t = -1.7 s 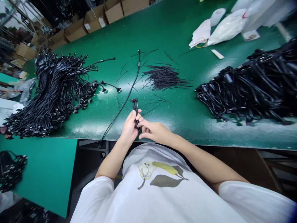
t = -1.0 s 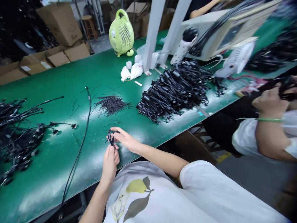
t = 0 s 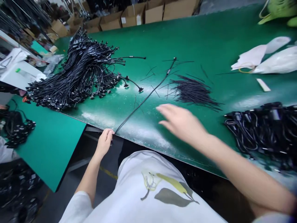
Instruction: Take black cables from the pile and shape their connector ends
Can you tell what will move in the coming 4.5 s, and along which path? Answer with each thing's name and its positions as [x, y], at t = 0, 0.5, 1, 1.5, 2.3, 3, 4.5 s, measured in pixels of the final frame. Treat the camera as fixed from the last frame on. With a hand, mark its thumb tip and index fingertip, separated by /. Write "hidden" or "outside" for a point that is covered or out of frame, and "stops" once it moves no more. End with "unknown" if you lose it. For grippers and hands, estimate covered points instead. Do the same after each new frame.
black cable with plug: [138, 107] [131, 110] [135, 90] [137, 111] [133, 98] [145, 104] [166, 113]
left hand: [111, 131]/[114, 131] [111, 139]/[114, 139] [109, 122]/[113, 126] [138, 120]/[141, 119] [116, 107]/[123, 103] [137, 109]/[141, 111] unknown
right hand: [149, 122]/[143, 112] [135, 103]/[137, 104] [214, 59]/[220, 54] [162, 129]/[162, 129] [183, 120]/[179, 118] [168, 126]/[169, 132] [177, 110]/[174, 119]

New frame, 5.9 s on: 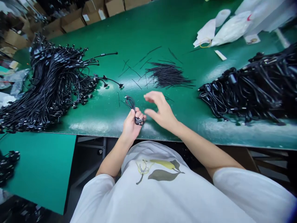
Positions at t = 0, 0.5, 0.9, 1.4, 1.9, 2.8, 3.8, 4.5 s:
black cable with plug: [134, 111] [134, 110] [147, 113] [149, 117] [149, 120] [154, 123] [153, 133] [155, 130]
left hand: [136, 108]/[140, 111] [133, 108]/[139, 107] [143, 111]/[145, 115] [147, 114]/[149, 119] [155, 131]/[158, 123] [155, 124]/[167, 127] [159, 140]/[154, 139] [155, 130]/[154, 136]
right hand: [142, 112]/[141, 103] [140, 124]/[134, 120] [145, 103]/[145, 100] [145, 103]/[145, 108] [144, 106]/[143, 105] [147, 105]/[146, 107] [156, 130]/[162, 131] [156, 129]/[160, 130]

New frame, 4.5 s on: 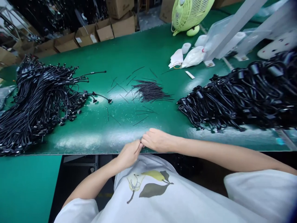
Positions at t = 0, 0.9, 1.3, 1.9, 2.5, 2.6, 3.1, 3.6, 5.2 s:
black cable with plug: [142, 144] [137, 126] [137, 125] [137, 135] [135, 121] [131, 132] [131, 131] [129, 132] [273, 73]
left hand: [142, 145]/[142, 151] [135, 129]/[139, 126] [135, 131]/[137, 133] [139, 135]/[140, 131] [133, 127]/[135, 135] [126, 122]/[134, 130] [127, 135]/[128, 136] [131, 137]/[130, 128] [148, 139]/[149, 137]
right hand: [143, 144]/[147, 144] [141, 132]/[139, 133] [136, 136]/[134, 135] [135, 135]/[137, 135] [137, 125]/[138, 127] [135, 130]/[136, 133] [136, 132]/[136, 134] [131, 135]/[138, 143] [235, 82]/[261, 66]

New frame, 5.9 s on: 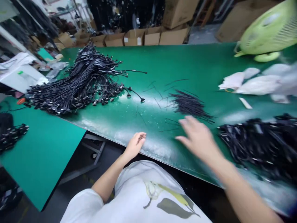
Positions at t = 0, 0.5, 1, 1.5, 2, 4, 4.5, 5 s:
black cable with angled plug: [135, 94] [135, 94] [135, 94] [136, 94] [133, 90] [128, 107] stops
left hand: [145, 140]/[147, 135] [158, 123]/[153, 111] [141, 119]/[143, 110] [77, 87]/[72, 85] [86, 87]/[76, 84] [86, 86]/[78, 86] [73, 76]/[70, 79] [80, 83]/[75, 81]
right hand: [172, 134]/[172, 123] [177, 111]/[177, 102] [143, 90]/[143, 85] [126, 87]/[129, 87] [99, 98]/[96, 89] unknown

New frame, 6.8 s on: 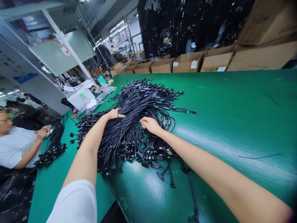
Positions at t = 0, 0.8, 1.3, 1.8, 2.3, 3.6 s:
thick bunch of black cables: hidden [132, 108] [134, 108] [143, 121] [139, 123] [143, 139]
right hand: [144, 124]/[140, 123] [145, 122]/[141, 122] [145, 121]/[143, 120] [159, 114]/[147, 120] [157, 114]/[150, 115] [170, 126]/[159, 126]

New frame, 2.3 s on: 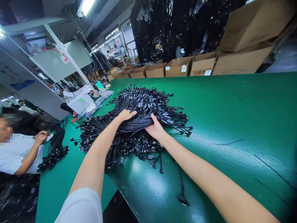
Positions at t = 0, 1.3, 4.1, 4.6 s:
thick bunch of black cables: [135, 122] [140, 135] [210, 144] [210, 144]
left hand: [135, 111]/[130, 112] [146, 126]/[141, 133] unknown
right hand: [150, 113]/[145, 115] [161, 122]/[152, 123] [177, 118]/[185, 120] [143, 112]/[145, 115]

